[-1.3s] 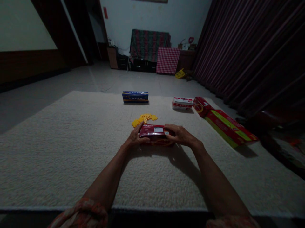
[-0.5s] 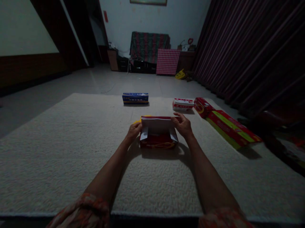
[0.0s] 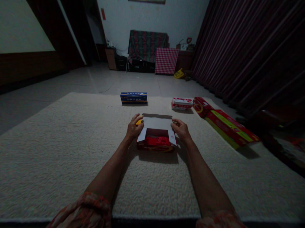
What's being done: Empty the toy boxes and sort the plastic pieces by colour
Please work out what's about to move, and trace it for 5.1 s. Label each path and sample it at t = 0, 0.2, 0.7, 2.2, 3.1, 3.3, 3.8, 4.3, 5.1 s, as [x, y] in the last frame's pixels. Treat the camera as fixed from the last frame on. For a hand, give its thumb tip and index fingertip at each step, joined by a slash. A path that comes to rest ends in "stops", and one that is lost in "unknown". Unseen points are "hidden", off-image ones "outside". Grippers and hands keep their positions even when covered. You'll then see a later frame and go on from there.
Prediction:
left hand: [145, 124]/[144, 118] [145, 128]/[146, 126] [149, 135]/[147, 126] [137, 132]/[144, 125] [140, 130]/[144, 126] stops
right hand: [171, 124]/[171, 120] [171, 124]/[170, 123] [164, 134]/[162, 123] [175, 134]/[170, 133] [165, 141]/[158, 138] [164, 143]/[156, 139] [165, 148]/[158, 142] [166, 146]/[159, 141] [167, 147]/[161, 142]

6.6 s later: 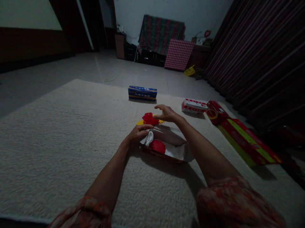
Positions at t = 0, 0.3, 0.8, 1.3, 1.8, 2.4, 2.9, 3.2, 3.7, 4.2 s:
handful of red plastic gear pieces: [158, 146] [158, 146] [156, 146] [157, 145] [172, 131] [152, 118] [139, 118] hidden hidden hidden
left hand: [149, 133]/[153, 128] [149, 133]/[154, 129] [150, 133]/[153, 129] [150, 133]/[154, 129] [150, 134]/[154, 129] [150, 133]/[154, 129] [150, 133]/[154, 129] [148, 130]/[153, 126] [144, 126]/[148, 121] [150, 132]/[151, 119]
right hand: [155, 117]/[154, 108] [163, 143]/[163, 145] [156, 148]/[160, 148] [157, 151]/[157, 152] [172, 133]/[170, 132] [151, 115]/[150, 116] [161, 146]/[158, 150] [155, 150]/[150, 154] [190, 135]/[187, 129] [189, 141]/[189, 132]

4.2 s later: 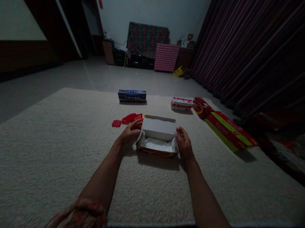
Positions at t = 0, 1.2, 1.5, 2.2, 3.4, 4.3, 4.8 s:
dark red cardboard box: [158, 141] [158, 143] [157, 143] [159, 144] [160, 106] [161, 103] [161, 100]
left hand: [141, 131]/[142, 119] [143, 132]/[144, 131] [139, 130]/[143, 127] [145, 136]/[149, 129] [148, 124]/[149, 123] [137, 117]/[137, 116] [131, 117]/[131, 116]
right hand: [176, 135]/[178, 128] [178, 140]/[174, 139] [170, 146]/[170, 141] [170, 155]/[168, 140] [166, 113]/[164, 104] [161, 105]/[158, 98] [163, 102]/[160, 96]

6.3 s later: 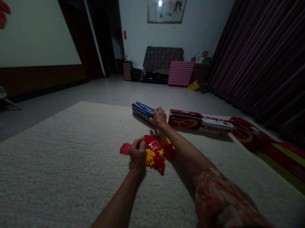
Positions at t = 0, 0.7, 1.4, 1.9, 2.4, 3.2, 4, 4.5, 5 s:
blue cardboard box: [145, 113] [157, 119] outside outside outside outside outside outside outside
left hand: [144, 141]/[146, 139] [138, 140]/[138, 136] unknown
right hand: [150, 118]/[152, 112] [168, 128]/[168, 116] [216, 220]/[202, 186] [211, 223]/[196, 189] [208, 223]/[190, 191] [221, 218]/[205, 188] [221, 217]/[206, 190] [221, 222]/[206, 194] [221, 227]/[208, 187]

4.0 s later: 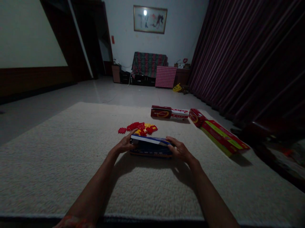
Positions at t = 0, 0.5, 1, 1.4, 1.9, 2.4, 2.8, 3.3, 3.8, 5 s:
left hand: [137, 146]/[138, 130] [150, 146]/[150, 137] [162, 148]/[164, 142] [162, 145]/[163, 141] [152, 135]/[152, 129] [139, 127]/[139, 125] [137, 126]/[136, 121] [138, 133]/[138, 133] [139, 141]/[141, 134] [129, 137]/[135, 133]
right hand: [168, 146]/[164, 139] [168, 148]/[164, 141] [168, 149]/[167, 140] [168, 149]/[167, 140] [170, 138]/[170, 143] [170, 131]/[169, 138] [167, 134]/[166, 132] [167, 138]/[165, 138] [167, 144]/[164, 138] [170, 142]/[167, 142]

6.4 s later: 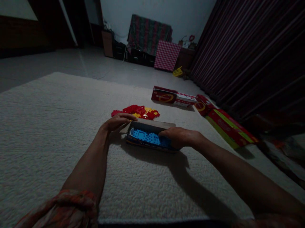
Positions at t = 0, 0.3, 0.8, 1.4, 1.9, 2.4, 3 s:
handful of blue plastic gear pieces: [163, 141] [163, 141] [164, 142] [158, 109] [149, 119] stops
right hand: [173, 143]/[161, 139] [172, 144]/[163, 141] [175, 144]/[168, 142] [158, 112]/[157, 107] [160, 140]/[149, 135] [158, 144]/[154, 135] [166, 141]/[163, 138]

